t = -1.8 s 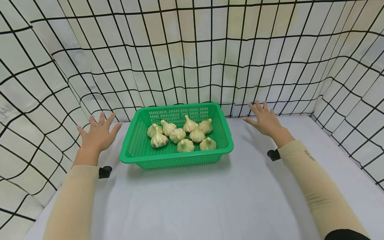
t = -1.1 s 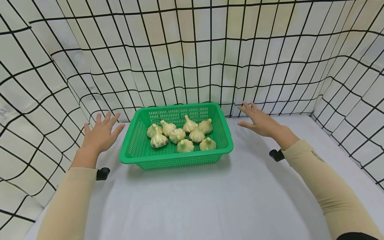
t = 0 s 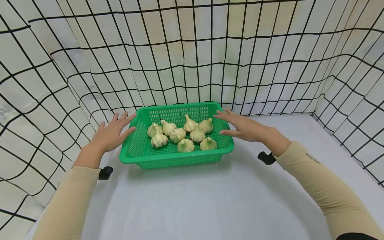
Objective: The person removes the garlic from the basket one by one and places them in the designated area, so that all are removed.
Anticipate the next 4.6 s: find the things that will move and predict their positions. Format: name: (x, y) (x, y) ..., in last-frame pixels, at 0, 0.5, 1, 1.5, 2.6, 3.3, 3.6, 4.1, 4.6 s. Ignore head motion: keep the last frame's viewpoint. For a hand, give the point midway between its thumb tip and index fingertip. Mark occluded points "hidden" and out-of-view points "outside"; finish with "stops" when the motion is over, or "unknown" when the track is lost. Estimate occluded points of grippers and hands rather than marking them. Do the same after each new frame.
right hand: (209, 125) (201, 133) (197, 138) (196, 143) (198, 146) (198, 144) (198, 144) (199, 144) (201, 142)

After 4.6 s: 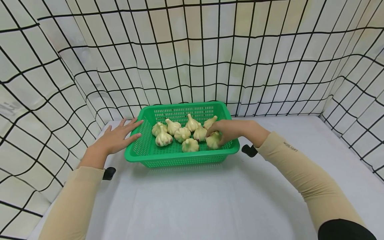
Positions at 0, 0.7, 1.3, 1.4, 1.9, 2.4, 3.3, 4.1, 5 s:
white garlic bulb: (214, 141) (217, 135) (222, 130) (223, 129) (230, 124) (238, 117) (256, 112) (272, 113) (283, 119)
right hand: (205, 141) (208, 136) (213, 131) (214, 130) (221, 126) (229, 116) (248, 112) (262, 113) (275, 117)

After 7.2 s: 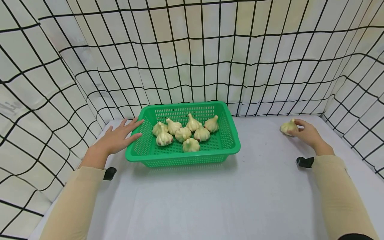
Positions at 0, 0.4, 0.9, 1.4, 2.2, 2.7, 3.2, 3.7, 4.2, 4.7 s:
right hand: (282, 125) (280, 125) (282, 124) (286, 124) (275, 114) (256, 112) (240, 109) (223, 110) (213, 112) (207, 116)

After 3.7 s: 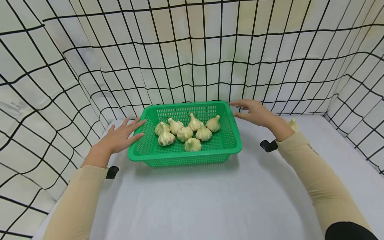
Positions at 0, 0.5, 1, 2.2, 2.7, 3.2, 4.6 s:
right hand: (225, 110) (215, 112) (209, 116) (205, 125) (205, 127) (204, 129) (206, 131)

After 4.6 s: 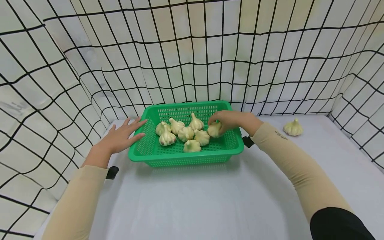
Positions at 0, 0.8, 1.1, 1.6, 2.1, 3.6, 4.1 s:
white garlic bulb: (215, 129) (216, 129) (217, 126) (223, 122) (234, 118) (277, 115) (292, 115)
right hand: (207, 131) (208, 130) (208, 128) (214, 124) (224, 119) (268, 115) (282, 114)

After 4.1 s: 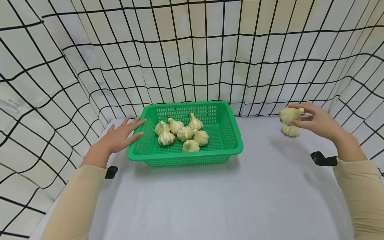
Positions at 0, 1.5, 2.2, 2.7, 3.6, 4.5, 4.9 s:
white garlic bulb: (290, 115) (317, 126) (313, 129) (311, 129) stops
right hand: (281, 115) (310, 121) (306, 124) (305, 123) (305, 125) (316, 118) (313, 108)

